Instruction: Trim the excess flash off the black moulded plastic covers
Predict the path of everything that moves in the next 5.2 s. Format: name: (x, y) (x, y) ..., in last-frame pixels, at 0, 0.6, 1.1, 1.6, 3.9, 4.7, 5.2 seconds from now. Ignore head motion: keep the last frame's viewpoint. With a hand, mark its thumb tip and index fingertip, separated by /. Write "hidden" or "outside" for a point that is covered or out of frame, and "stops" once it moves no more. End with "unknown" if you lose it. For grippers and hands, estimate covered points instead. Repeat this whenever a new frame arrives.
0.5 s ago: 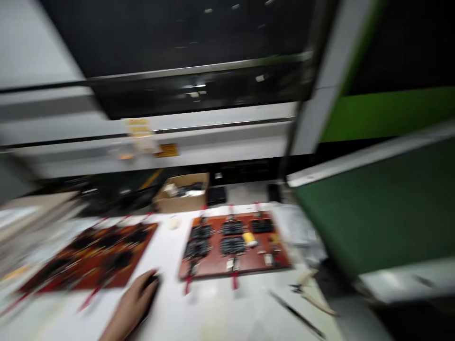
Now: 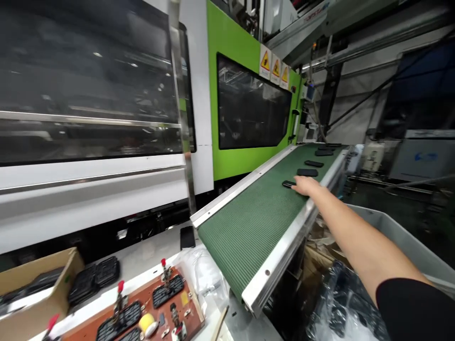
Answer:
black moulded plastic cover: (291, 185) outside (138, 340) (186, 300) (185, 309) stops
red-handled toggle clamp: (166, 273) (166, 273) (166, 273) (166, 273) (167, 266) (171, 265) (171, 265)
right hand: (286, 173)/(290, 172) outside outside outside (161, 266)/(166, 260) (175, 291)/(176, 280) (171, 294)/(177, 288)

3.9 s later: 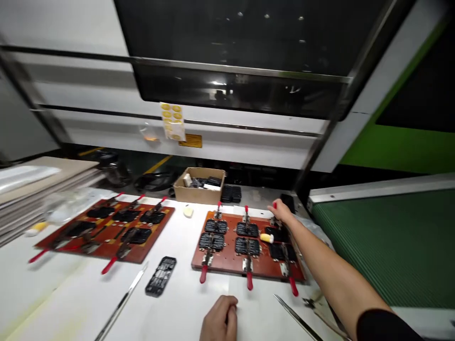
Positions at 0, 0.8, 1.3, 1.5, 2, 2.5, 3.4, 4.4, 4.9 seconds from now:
black moulded plastic cover: (277, 234) (278, 234) (277, 236) (283, 229) outside outside outside outside outside
cream-handled cutting nippers: (318, 308) (318, 308) (318, 308) (318, 308) (318, 308) (320, 325) outside (328, 310) (328, 310)
cream-handled trimming knife: (299, 319) (299, 319) (299, 319) (299, 319) (299, 319) (299, 319) (299, 319) (300, 322) outside
right hand: (270, 211)/(273, 210) (284, 237)/(284, 230) (283, 237)/(286, 236) (288, 238)/(290, 242) (323, 329)/(314, 315) outside/(327, 339) outside (316, 336)/(299, 317) unknown

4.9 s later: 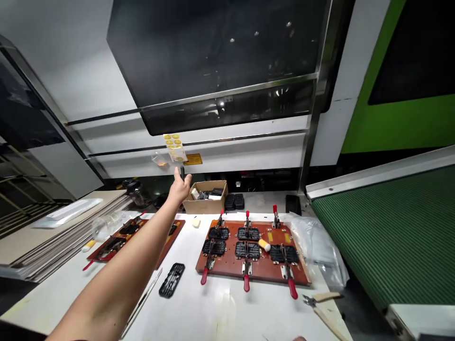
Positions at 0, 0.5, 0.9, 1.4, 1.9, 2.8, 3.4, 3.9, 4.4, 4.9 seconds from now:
black moulded plastic cover: (234, 330) (242, 332) outside outside outside outside outside outside outside outside
cream-handled trimming knife: (291, 337) outside outside outside outside outside outside outside (287, 329) (302, 321)

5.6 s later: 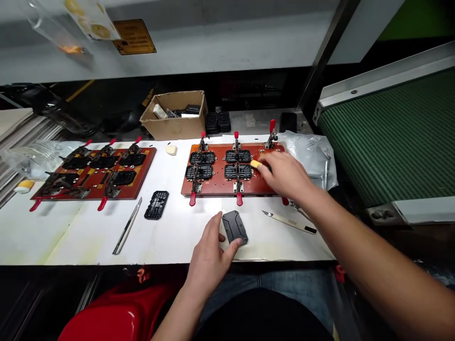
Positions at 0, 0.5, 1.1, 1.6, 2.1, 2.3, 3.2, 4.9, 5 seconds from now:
black moulded plastic cover: (235, 227) (241, 236) (242, 236) (241, 235) (242, 235) (242, 236) (244, 237) (190, 314) (194, 314)
small yellow and white bottle: (257, 165) (250, 242) (257, 248) (250, 226) (251, 218) (258, 239) (257, 172) stops
left hand: (236, 239)/(221, 213) (248, 255)/(240, 222) (246, 253)/(240, 222) (246, 252)/(241, 221) (246, 252)/(241, 221) (246, 253)/(242, 222) (245, 254)/(240, 222) (194, 339)/(185, 290) (199, 332)/(192, 286)
right hand: (260, 168)/(258, 166) (259, 244)/(247, 233) (255, 247)/(245, 242) (247, 229)/(242, 224) (248, 226)/(244, 220) (252, 234)/(247, 228) (252, 181)/(258, 174) (278, 312)/(280, 295) (281, 317)/(283, 301)

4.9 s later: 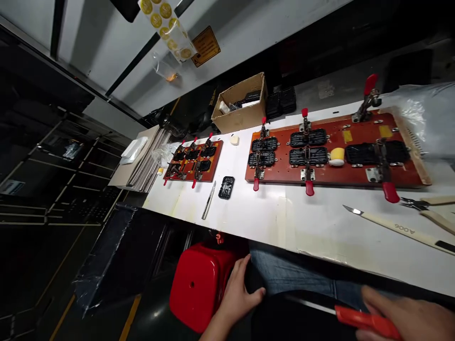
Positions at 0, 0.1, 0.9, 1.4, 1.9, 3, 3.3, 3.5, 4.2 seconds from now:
black moulded plastic cover: (253, 277) (256, 278) (292, 251) (324, 228) (331, 228) (334, 225) (336, 228) (334, 225) (331, 225)
red-handled metal tool: (359, 319) (354, 314) outside outside stops
small clear plastic bag: hidden hidden hidden (440, 155) (441, 158) (341, 243) (346, 249) (343, 247) (342, 245)
right hand: (357, 321)/(360, 303) (362, 327)/(367, 312) outside (434, 161)/(440, 155) outside/(452, 161) (341, 242)/(331, 240) (350, 236)/(342, 248) (342, 242)/(345, 252) (348, 243)/(341, 244)

